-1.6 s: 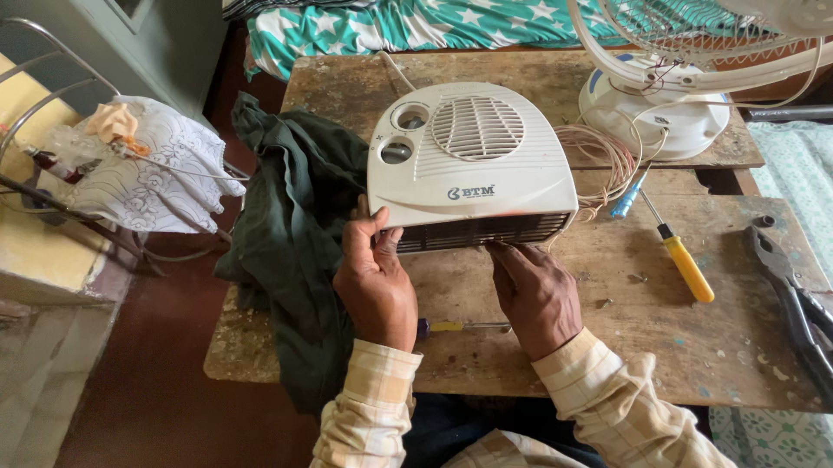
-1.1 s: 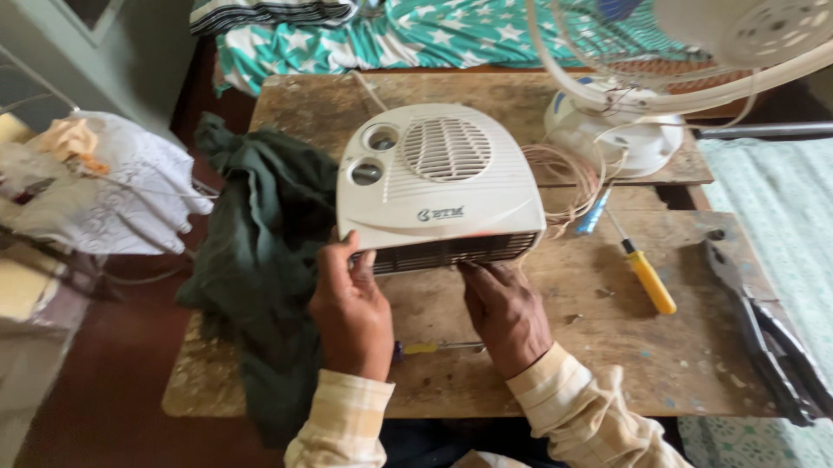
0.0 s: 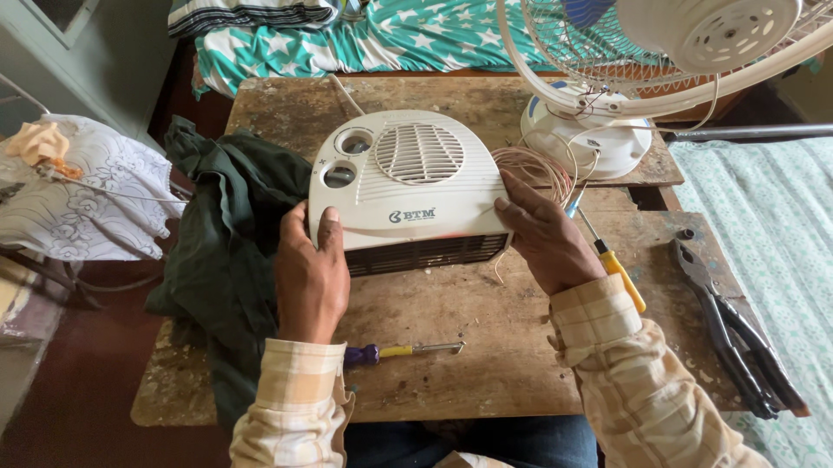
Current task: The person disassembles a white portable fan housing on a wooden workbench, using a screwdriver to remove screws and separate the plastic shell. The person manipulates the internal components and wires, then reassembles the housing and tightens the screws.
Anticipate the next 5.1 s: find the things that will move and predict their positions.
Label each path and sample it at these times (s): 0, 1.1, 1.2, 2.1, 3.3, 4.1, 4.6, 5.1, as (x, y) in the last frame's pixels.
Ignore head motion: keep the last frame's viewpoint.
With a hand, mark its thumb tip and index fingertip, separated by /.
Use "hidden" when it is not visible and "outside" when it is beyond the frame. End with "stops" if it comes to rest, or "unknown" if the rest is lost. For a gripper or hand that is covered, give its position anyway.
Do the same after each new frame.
white portable fan heater: (410, 186) (422, 186) (421, 185) (454, 192) (491, 219) (482, 229) (486, 242) (497, 240)
left hand: (330, 209)/(320, 207) (341, 195)/(341, 222) (341, 192)/(337, 223) (380, 226)/(358, 198) (423, 296)/(380, 239) (408, 254)/(378, 205) (420, 295)/(389, 221) (498, 224)/(471, 142)
right hand: (503, 202)/(493, 175) (506, 190)/(485, 188) (503, 188)/(483, 185) (544, 201)/(521, 188) (586, 180)/(562, 170) (548, 202)/(539, 192) (553, 260)/(557, 179) (555, 271)/(552, 181)

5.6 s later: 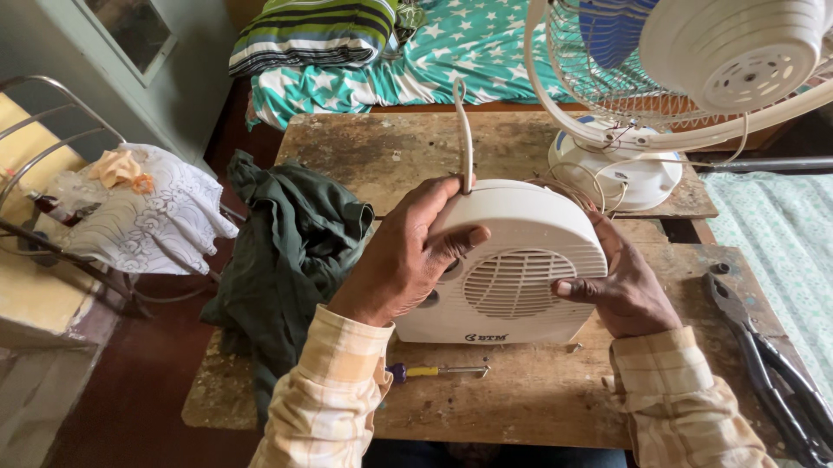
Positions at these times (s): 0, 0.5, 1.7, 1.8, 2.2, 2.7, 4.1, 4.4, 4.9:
white portable fan heater: (501, 264) (504, 254) (488, 230) (488, 223) (486, 234) (491, 228) (495, 238) stops
left hand: (487, 235)/(472, 189) (429, 259)/(420, 201) (434, 217)/(401, 189) (439, 222)/(417, 198) (440, 257)/(427, 231) (455, 285)/(436, 233) (494, 284)/(496, 250) (502, 282)/(499, 254) (498, 288)/(496, 259)
right hand: (561, 295)/(562, 206) (574, 258)/(564, 211) (464, 318)/(449, 231) (472, 313)/(456, 231) (463, 307)/(452, 254) (459, 285)/(474, 223) (520, 264)/(499, 263) (522, 272)/(497, 263) (567, 312)/(558, 286)

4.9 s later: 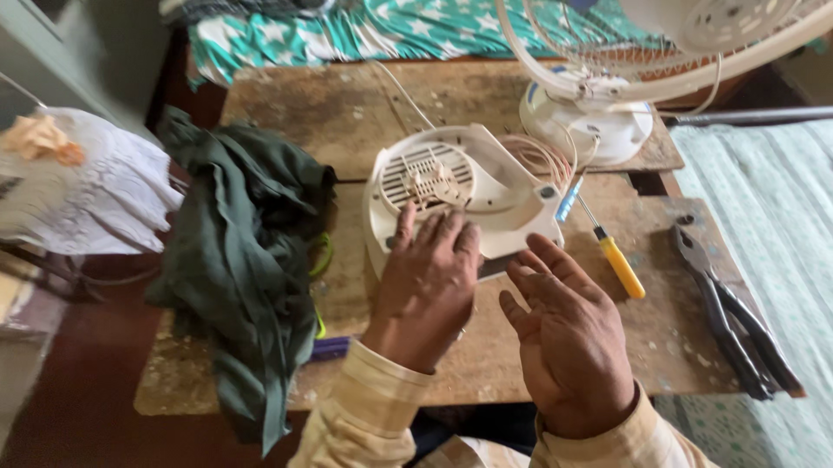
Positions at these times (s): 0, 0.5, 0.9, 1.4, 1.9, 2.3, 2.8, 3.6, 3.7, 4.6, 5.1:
white portable fan heater: (462, 202) (463, 208) (455, 204) (460, 203) (466, 196) (475, 200) (469, 204) (459, 201) (456, 200) (454, 201) (471, 184)
small metal screw: hidden hidden hidden hidden hidden (401, 257) hidden hidden hidden hidden (417, 219)
left hand: (470, 249)/(468, 220) (479, 310)/(485, 302) (477, 313)/(474, 318) (477, 317)/(471, 317) (452, 291)/(466, 281) (408, 268)/(398, 257) (389, 291)/(388, 259) (413, 297)/(397, 275) (403, 308)/(401, 293) (381, 249)/(372, 225) (422, 232)/(409, 208)
right hand: (539, 271)/(531, 245) (517, 209)/(505, 182) (479, 232)/(467, 200) (483, 239)/(477, 203) (475, 247)/(470, 216) (446, 271)/(446, 227) (437, 280)/(428, 233) (415, 292)/(434, 238) (420, 282)/(432, 234) (456, 295)/(468, 252) (463, 269)/(474, 240)

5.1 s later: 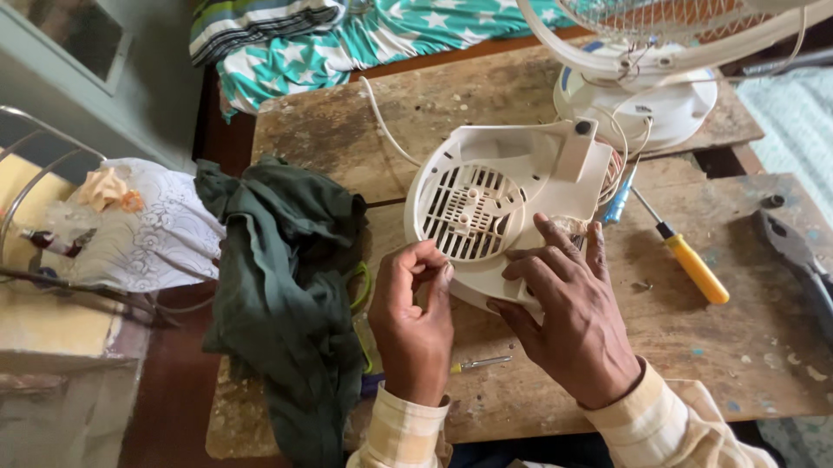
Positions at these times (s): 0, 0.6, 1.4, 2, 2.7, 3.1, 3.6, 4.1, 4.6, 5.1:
white portable fan heater: (505, 211) (523, 199) (528, 201) (518, 206) (524, 207) (542, 210) (534, 217) (517, 201) stops
purple-handled screwdriver: (456, 368) (456, 368) (456, 368) (429, 373) (402, 275) (422, 255) (453, 225) (447, 228) (450, 252) (451, 236)
small metal screw: (445, 261) (463, 255) hidden hidden hidden hidden hidden hidden hidden hidden
left hand: (452, 269)/(436, 246) (457, 262)/(442, 240) (449, 264)/(439, 244) (419, 370)/(414, 350) (402, 289)/(393, 282) (516, 244)/(518, 212) (481, 204)/(469, 173) (461, 221)/(455, 193) (443, 223)/(453, 196) (458, 217)/(445, 189)
right hand: (500, 305)/(511, 275) (510, 300)/(522, 271) (511, 301)/(526, 271) (507, 301)/(519, 270) (505, 304)/(516, 265) (507, 304)/(517, 267) (481, 304)/(489, 226) (479, 292)/(475, 237) (477, 291)/(465, 252) (478, 289)/(467, 252)

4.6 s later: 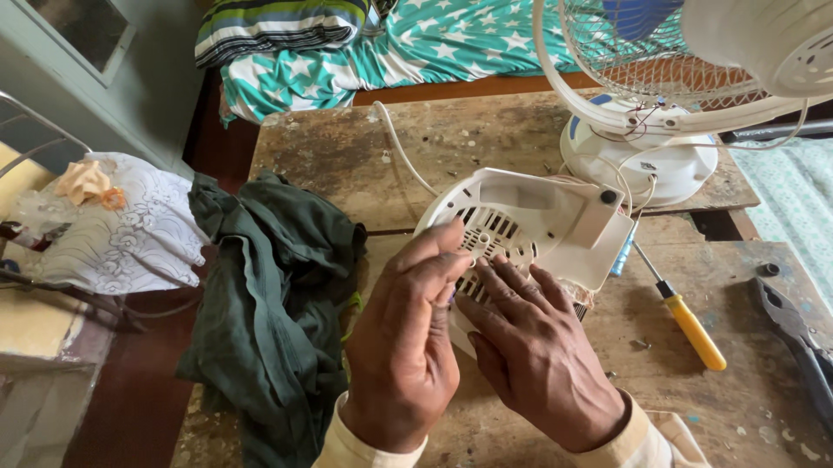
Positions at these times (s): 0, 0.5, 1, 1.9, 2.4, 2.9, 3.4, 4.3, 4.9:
purple-handled screwdriver: (449, 299) (450, 287) (455, 272) (464, 278) (466, 279) (489, 281) (465, 271) (465, 291) (462, 295)
left hand: (444, 280)/(457, 253) (461, 274)/(448, 246) (490, 274)/(455, 253) (500, 293)/(457, 270) (486, 281)/(446, 259) (447, 287)/(422, 268) (490, 283)/(446, 264) (460, 288)/(453, 273) (496, 292)/(458, 267)

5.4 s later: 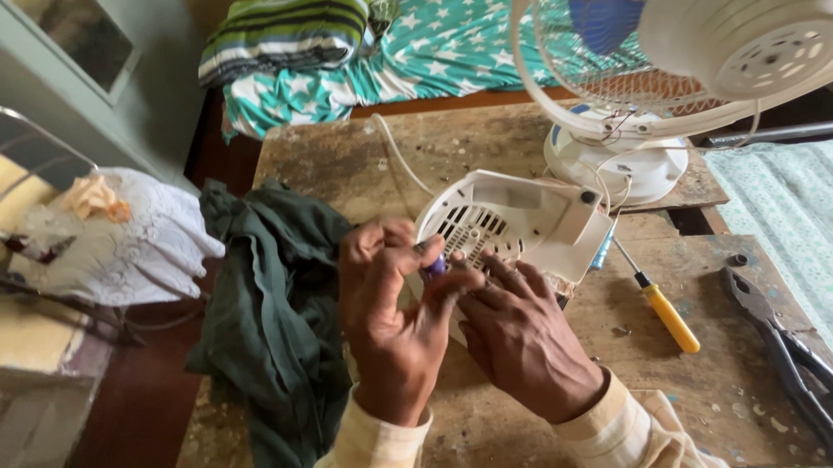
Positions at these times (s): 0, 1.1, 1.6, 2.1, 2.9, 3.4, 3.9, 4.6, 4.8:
white portable fan heater: (510, 241) (506, 238) (507, 235) (504, 237) (513, 239) (500, 249) (496, 266) stops
purple-handled screwdriver: (435, 264) (433, 260) (438, 268) (439, 280) (427, 272) (429, 275) (348, 269) (327, 225) (406, 240)
left hand: (469, 269)/(433, 248) (453, 265)/(444, 252) (456, 273)/(458, 251) (441, 259)/(444, 244) (423, 270)/(429, 246) (421, 273)/(436, 249) (313, 291)/(296, 242) (362, 214)/(359, 206) (423, 236)/(416, 226)
right hand: (466, 327)/(450, 284) (470, 329)/(452, 287) (470, 329)/(452, 286) (463, 322)/(455, 283) (463, 321)/(458, 288) (463, 326)/(453, 294) (570, 315)/(567, 301) (570, 335)/(570, 320) (516, 320)/(510, 293)

